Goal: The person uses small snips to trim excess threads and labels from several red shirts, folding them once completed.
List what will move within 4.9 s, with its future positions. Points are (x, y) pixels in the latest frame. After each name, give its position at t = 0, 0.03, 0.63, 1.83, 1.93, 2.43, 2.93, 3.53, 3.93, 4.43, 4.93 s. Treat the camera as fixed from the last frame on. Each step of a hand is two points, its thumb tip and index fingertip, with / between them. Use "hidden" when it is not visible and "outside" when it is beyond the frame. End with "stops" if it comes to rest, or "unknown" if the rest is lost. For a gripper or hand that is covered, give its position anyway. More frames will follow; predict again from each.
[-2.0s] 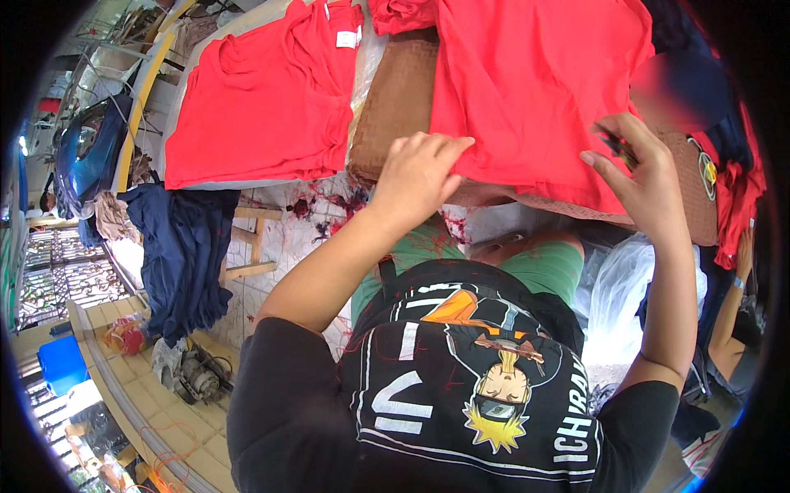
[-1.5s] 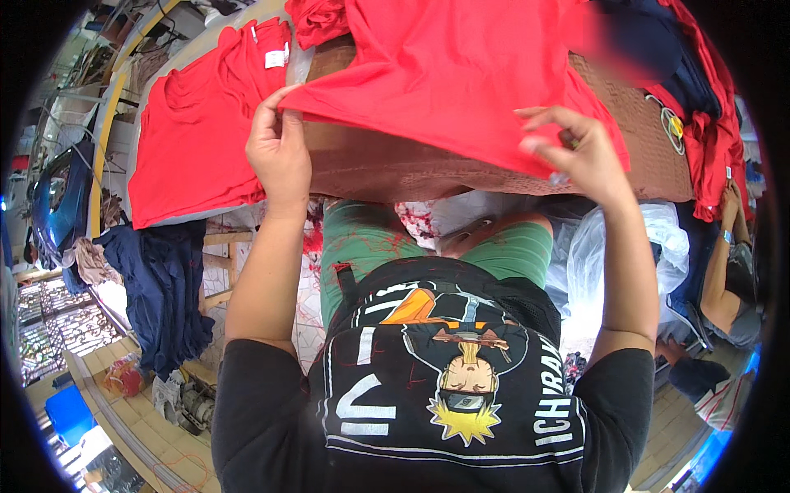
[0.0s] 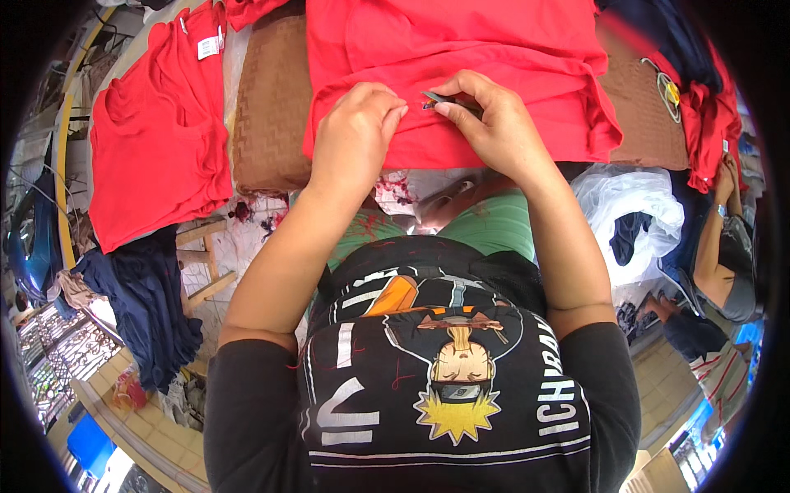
red sleeveless shirt: (454, 55) (454, 57) (455, 58) (457, 56) (456, 56) (465, 47) (467, 58) (439, 5) outside outside (374, 50)
small thread snips: (447, 101) (446, 103) (451, 101) (469, 92) (509, 68) (612, 80) (612, 91) (662, 99) (615, 57) outside (574, 102)
left hand: (401, 112)/(396, 96) (400, 109)/(394, 96) (420, 127)/(419, 109) (382, 107)/(379, 142) (279, 85)/(309, 140) (353, 89)/(367, 66) (366, 178)/(366, 171) (207, 50)/(203, 32) (121, 83)/(110, 79) (307, 102)/(305, 85) (321, 143)/(324, 116)
right hand: (439, 111)/(440, 97) (438, 111)/(440, 97) (447, 107)/(446, 93) (468, 98)/(467, 87) (499, 76)/(500, 59) (599, 85)/(608, 63) (597, 96)/(607, 68) (648, 96)/(658, 81) (600, 32)/(598, 26) outside (546, 95)/(535, 91)

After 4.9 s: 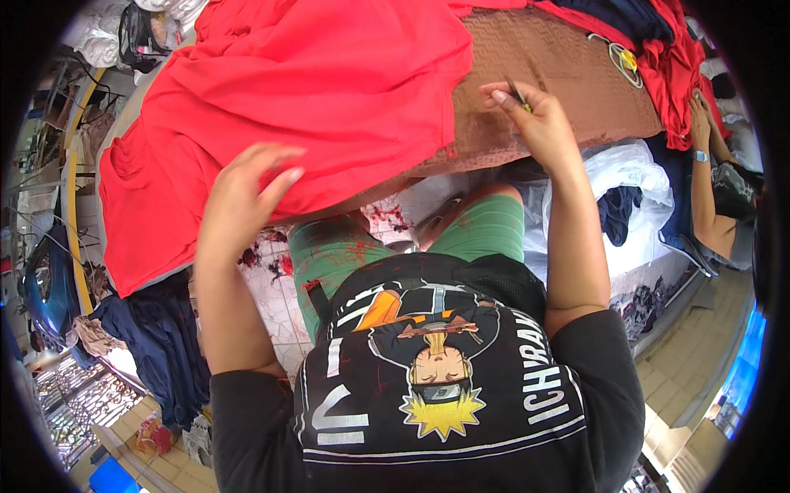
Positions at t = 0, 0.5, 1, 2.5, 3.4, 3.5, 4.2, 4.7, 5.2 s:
red sleeveless shirt: (327, 92) (312, 102) (312, 111) (326, 105) (320, 103) (319, 104) (318, 105) stops
small thread snips: (517, 95) (488, 132) (525, 143) (491, 138) (487, 137) (487, 136) (469, 136) (474, 139) (490, 136)
left hand: (296, 179)/(296, 156) (398, 174)/(393, 166) (302, 145)/(290, 133) (444, 152)/(454, 129) (450, 119)/(430, 121) (451, 119)/(431, 120) (455, 119)/(436, 119) (456, 147)/(435, 151) (421, 183)/(405, 156)
right hand: (488, 96)/(480, 95) (460, 140)/(464, 135) (515, 155)/(509, 132) (466, 137)/(465, 136) (484, 145)/(480, 132) (481, 143)/(478, 129) (470, 144)/(465, 129) (476, 143)/(475, 129) (485, 147)/(483, 125)

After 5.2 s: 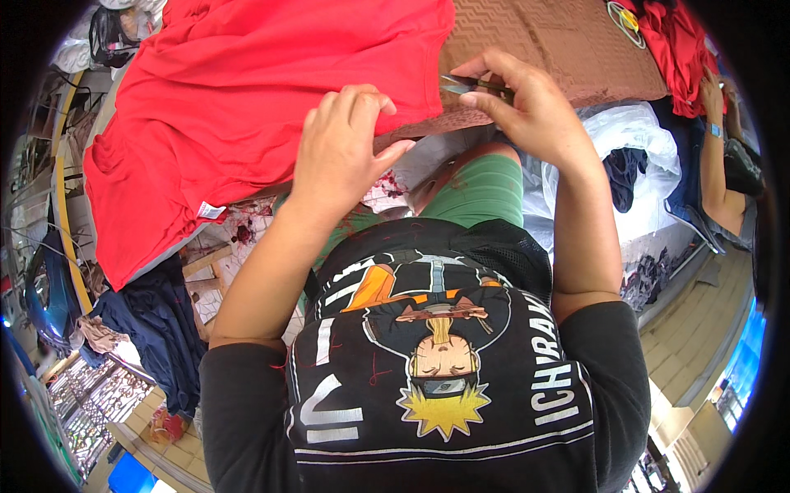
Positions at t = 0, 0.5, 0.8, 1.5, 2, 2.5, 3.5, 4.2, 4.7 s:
small thread snips: (475, 86) (474, 94) (459, 102) (462, 94) (459, 101) (438, 110) (422, 115) (454, 90) (511, 76)
left hand: (401, 141)/(380, 112) (416, 113)/(411, 105) (406, 97)/(400, 99) (418, 122)/(414, 101) (413, 105)/(408, 101) (413, 102)/(407, 99) (382, 119)/(377, 117) (363, 121)/(351, 133) (415, 89)/(434, 80)
right hand: (470, 99)/(466, 75) (468, 102)/(467, 85) (458, 112)/(456, 91) (468, 100)/(465, 85) (467, 106)/(461, 89) (449, 115)/(446, 100) (432, 121)/(422, 105) (455, 99)/(450, 81) (494, 80)/(498, 62)

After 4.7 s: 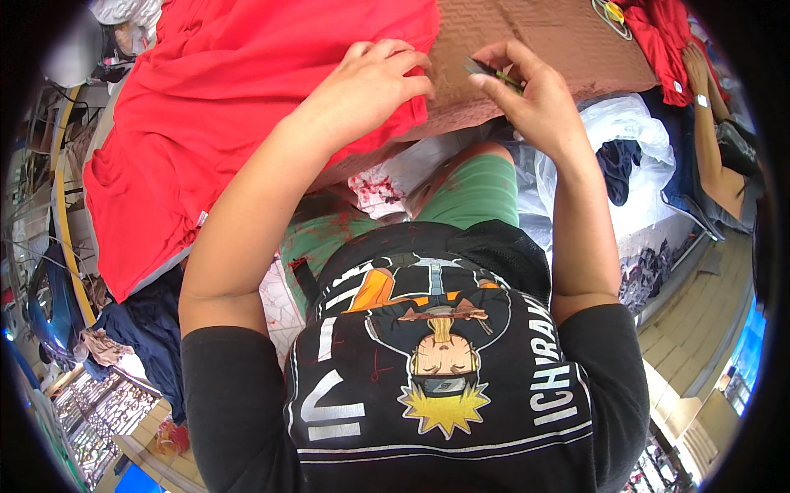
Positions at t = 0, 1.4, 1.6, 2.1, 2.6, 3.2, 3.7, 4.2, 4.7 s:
red sleeveless shirt: (272, 80) (249, 70) (249, 70) (246, 70) (250, 69) (263, 49) (279, 8) (296, 5) (298, 50)
small thread snips: (494, 75) (441, 81) (487, 71) (416, 89) (416, 91) (489, 51) outside (605, 23) (524, 45)
left hand: (402, 95)/(419, 85) (390, 104)/(375, 62) (390, 100)/(366, 60) (382, 107)/(360, 58) (393, 114)/(381, 88) (358, 46)/(329, 24) outside (276, 134)/(211, 99) (327, 87)/(323, 80)
right hand: (477, 80)/(481, 63) (397, 84)/(401, 71) (415, 79)/(425, 65) (411, 106)/(407, 74) (417, 93)/(415, 70) (431, 50)/(447, 37) unknown

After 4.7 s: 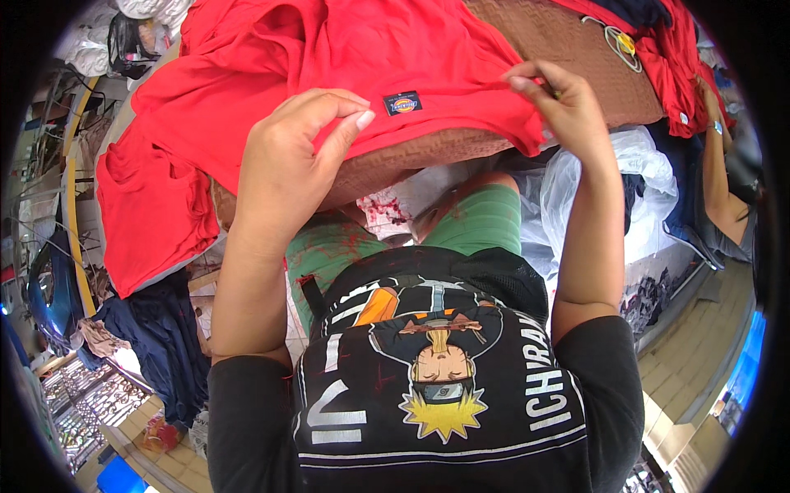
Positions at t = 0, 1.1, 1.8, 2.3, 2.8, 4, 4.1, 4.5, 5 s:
red sleeveless shirt: (327, 74) (344, 82) (349, 77) (383, 63) (327, 86) (336, 87) (335, 88) (328, 96) (328, 97)
small thread snips: (541, 84) (536, 92) (496, 91) (518, 85) (606, 63) (470, 114) (460, 112) (467, 89) (439, 128)
left hand: (355, 117)/(351, 108) (484, 124)/(489, 115) (456, 56)/(459, 63) (341, 145)/(387, 187) (283, 110)/(275, 89) (419, 130)/(419, 108) (421, 128)/(419, 112) (418, 114)/(407, 120) (419, 112)/(410, 118)
right hand: (520, 82)/(513, 75) (510, 88)/(521, 87) (482, 96)/(491, 82) (506, 91)/(513, 72) (584, 50)/(586, 42) (440, 119)/(443, 110) (429, 119)/(434, 112) (439, 90)/(440, 74) (439, 138)/(448, 120)

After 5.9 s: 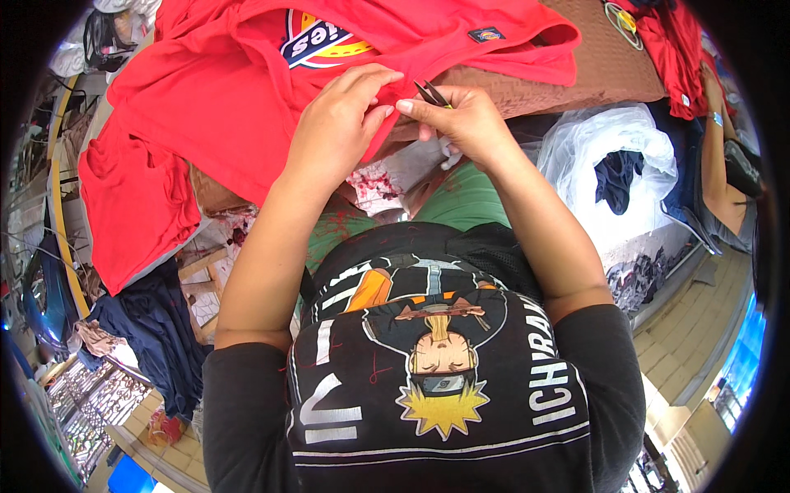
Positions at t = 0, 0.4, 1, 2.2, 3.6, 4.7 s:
small thread snips: (433, 97) (434, 106) (450, 96) (425, 93) (448, 122) (429, 114)
left hand: (386, 106)/(396, 75) (384, 99)/(384, 78) (394, 87)/(390, 83) (390, 116)/(398, 59) (408, 134)/(400, 103) (399, 107)/(394, 105)
right hand: (397, 106)/(418, 125) (411, 107)/(418, 95) (437, 107)/(451, 82) (392, 98)/(391, 98) (433, 130)/(430, 105) (429, 122)/(425, 116)

